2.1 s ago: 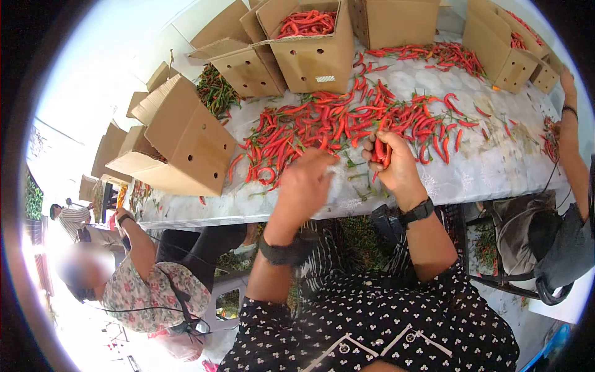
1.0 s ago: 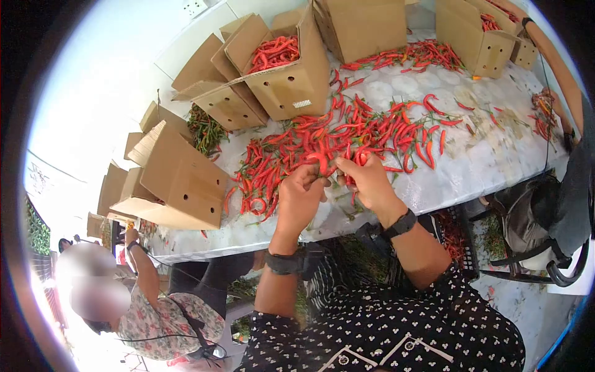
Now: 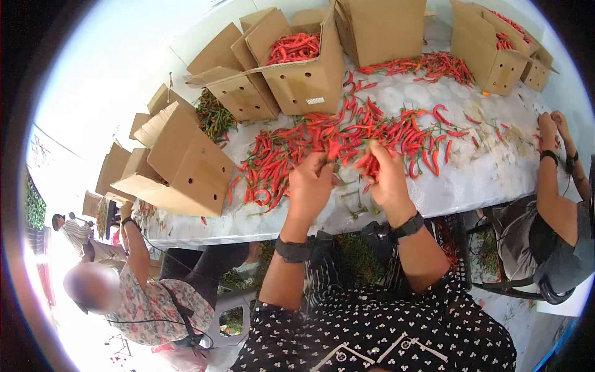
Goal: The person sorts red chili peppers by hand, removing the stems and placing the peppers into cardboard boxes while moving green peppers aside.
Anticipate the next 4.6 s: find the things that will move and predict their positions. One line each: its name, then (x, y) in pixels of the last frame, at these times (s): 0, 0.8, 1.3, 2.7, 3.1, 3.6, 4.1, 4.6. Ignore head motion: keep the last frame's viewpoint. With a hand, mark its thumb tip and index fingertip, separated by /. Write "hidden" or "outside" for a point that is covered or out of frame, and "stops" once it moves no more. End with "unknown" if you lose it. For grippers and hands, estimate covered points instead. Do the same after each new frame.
bunch of red chili peppers: (369, 165) (361, 162) (351, 164) (338, 173) (340, 168) (346, 168) (335, 173) (340, 170)
curved red chili pepper: (333, 151) (344, 162) hidden hidden hidden hidden hidden hidden
red chili pepper: hidden hidden hidden (322, 168) (311, 176) (335, 148) (315, 164) (319, 161)
left hand: (331, 167)/(331, 161) (335, 190)/(338, 185) (292, 199)/(290, 187) (318, 175)/(316, 169) (299, 173)/(299, 181) (309, 205)/(298, 202) (312, 180)/(311, 177) (315, 190)/(317, 192)
right hand: (380, 141)/(373, 151) (355, 151)/(353, 153) (358, 143)/(353, 144) (319, 182)/(320, 178) (323, 180)/(323, 175) (342, 160)/(338, 155) (323, 175)/(323, 168) (325, 167)/(324, 164)

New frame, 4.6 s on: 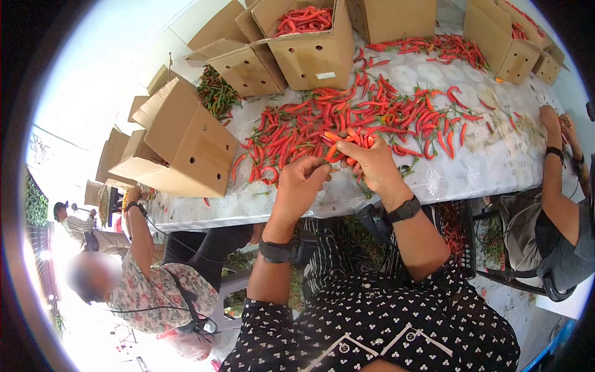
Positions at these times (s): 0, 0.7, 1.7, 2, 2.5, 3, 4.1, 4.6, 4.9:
bunch of red chili peppers: (354, 147) (368, 142) hidden hidden hidden hidden hidden hidden hidden
bunch of red chili peppers: hidden hidden hidden hidden hidden hidden hidden (411, 108) (458, 117)
left hand: (328, 168)/(330, 170) (346, 183)/(344, 177) (350, 194)/(349, 184) (319, 178)/(319, 167) (321, 163)/(317, 157) (453, 120)/(457, 113) (393, 109)/(386, 101) (389, 126)/(385, 119) (410, 115)/(402, 115)
right hand: (339, 143)/(338, 140) (370, 122)/(359, 115) (339, 103)/(334, 102) (369, 132)/(365, 132) (349, 137)/(345, 137) (383, 124)/(378, 123) (433, 113)/(426, 111) (402, 114)/(401, 117) (451, 115)/(449, 119)

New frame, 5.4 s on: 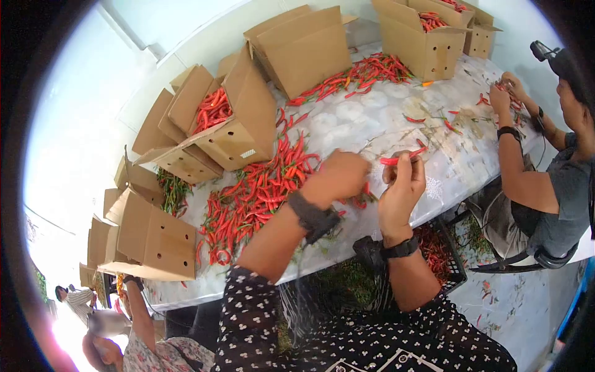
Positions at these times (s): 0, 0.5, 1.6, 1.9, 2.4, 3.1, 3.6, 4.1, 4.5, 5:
bunch of red chili peppers: (403, 157) (362, 163) (367, 159) (374, 159) (368, 159) (376, 162) (389, 168) (379, 169) (370, 170) (357, 172)
blemished red chili pepper: hidden hidden (351, 133) (357, 127) (359, 132) (364, 146) (347, 151) (365, 135) (422, 177) (349, 168)
left hand: (360, 184)/(357, 178) (300, 126)/(293, 115) (318, 141)/(309, 139) (352, 132)/(348, 128) (342, 160)/(342, 156) (354, 151)/(357, 151) (337, 159)/(328, 154) (346, 144)/(345, 144) (413, 182)/(411, 177) (341, 146)/(349, 155)
right hand: (406, 155)/(400, 158) (364, 157)/(358, 164) (373, 152)/(368, 159) (378, 154)/(374, 157) (357, 155)/(358, 157) (378, 149)/(371, 155) (394, 151)/(387, 158) (379, 154)/(375, 158) (370, 161)/(366, 154) (358, 152)/(348, 158)

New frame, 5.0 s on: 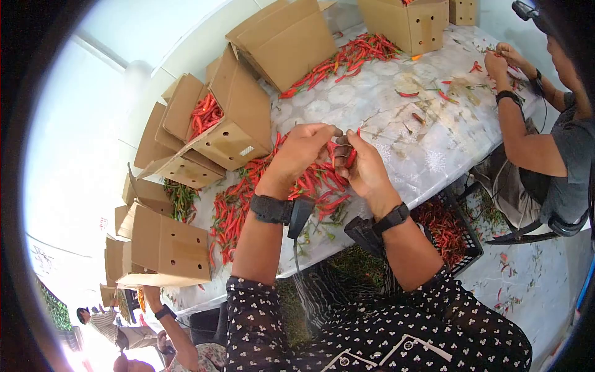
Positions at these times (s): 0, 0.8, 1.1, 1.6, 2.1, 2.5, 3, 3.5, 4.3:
bunch of red chili peppers: (352, 153) (356, 153) (355, 152) (361, 152) (362, 150) (352, 149) (337, 161) (362, 153) (344, 145)
blemished red chili pepper: (331, 149) (252, 112) (129, 117) hidden hidden hidden hidden hidden hidden
long red chili pepper: hidden hidden hidden hidden (334, 127) (333, 145) (321, 153) hidden hidden
curved red chili pepper: hidden hidden hidden hidden hidden (302, 135) (302, 135) (309, 123) (328, 146)
left hand: (332, 130)/(342, 138) (251, 99)/(250, 98) (134, 116)/(130, 115) (305, 140)/(305, 135) (321, 147)/(315, 142) (320, 172)/(316, 166) (306, 159)/(305, 165) (313, 129)/(308, 128) (317, 148)/(313, 146)
right hand: (351, 133)/(341, 141) (351, 138)/(348, 142) (348, 138)/(346, 144) (359, 131)/(352, 139) (351, 133)/(352, 138) (334, 144)/(339, 150) (322, 155)/(325, 155) (361, 136)/(357, 138) (328, 145)/(332, 147)

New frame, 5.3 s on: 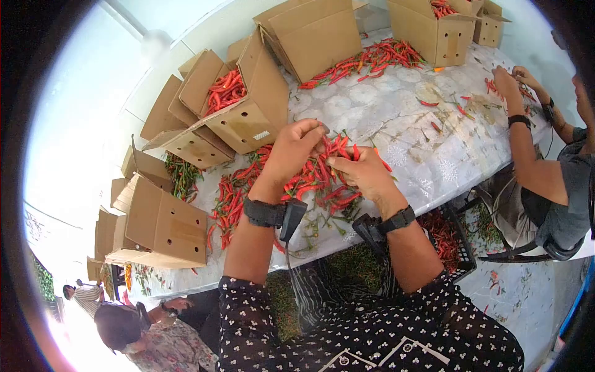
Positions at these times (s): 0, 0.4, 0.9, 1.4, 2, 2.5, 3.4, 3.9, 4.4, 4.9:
bunch of red chili peppers: (349, 156) (322, 184) (318, 183) (332, 171) (381, 154) (376, 144) (333, 160) (349, 174) (388, 146) (386, 142)
left hand: (323, 129)/(328, 134) (274, 136)/(281, 140) (295, 180)/(298, 180) (311, 183)/(312, 175) (317, 134)/(321, 128) (329, 133)/(328, 129) (309, 163)/(312, 171) (317, 144)/(319, 143) (299, 183)/(300, 178) (302, 135)/(293, 133)
right hand: (329, 160)/(329, 158) (311, 188)/(313, 189) (302, 191)/(305, 194) (315, 174)/(315, 173) (382, 137)/(378, 140) (360, 141)/(362, 141) (322, 162)/(324, 155) (326, 196)/(329, 193) (371, 142)/(374, 146) (371, 138)/(375, 143)

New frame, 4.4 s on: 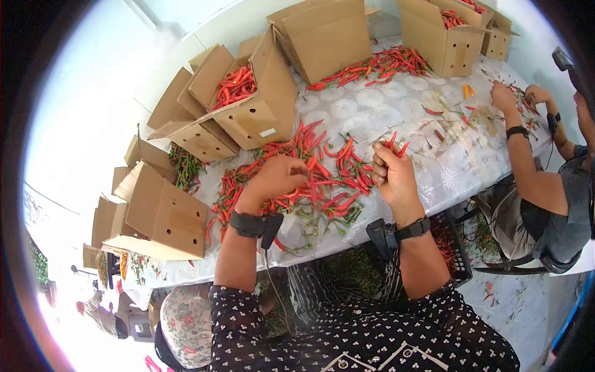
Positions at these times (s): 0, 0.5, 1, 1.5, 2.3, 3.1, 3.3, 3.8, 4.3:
bunch of red chili peppers: (392, 150) (391, 146) (392, 152) (383, 153) (369, 155) (360, 161) stops
left hand: (303, 182)/(304, 176) (308, 135)/(299, 133) (290, 139)/(298, 138) (383, 160)/(386, 149) (272, 170)/(273, 157) (248, 172)/(247, 164) (261, 175)/(260, 162) (268, 174)/(266, 165) (260, 174)/(252, 161)
right hand: (376, 145)/(379, 149) (377, 141)/(380, 146) (382, 139)/(381, 146) (364, 144)/(362, 148) (362, 144)/(361, 150) (351, 152)/(352, 157) (349, 152)/(349, 157) (345, 154)/(350, 161) (344, 156)/(349, 163)

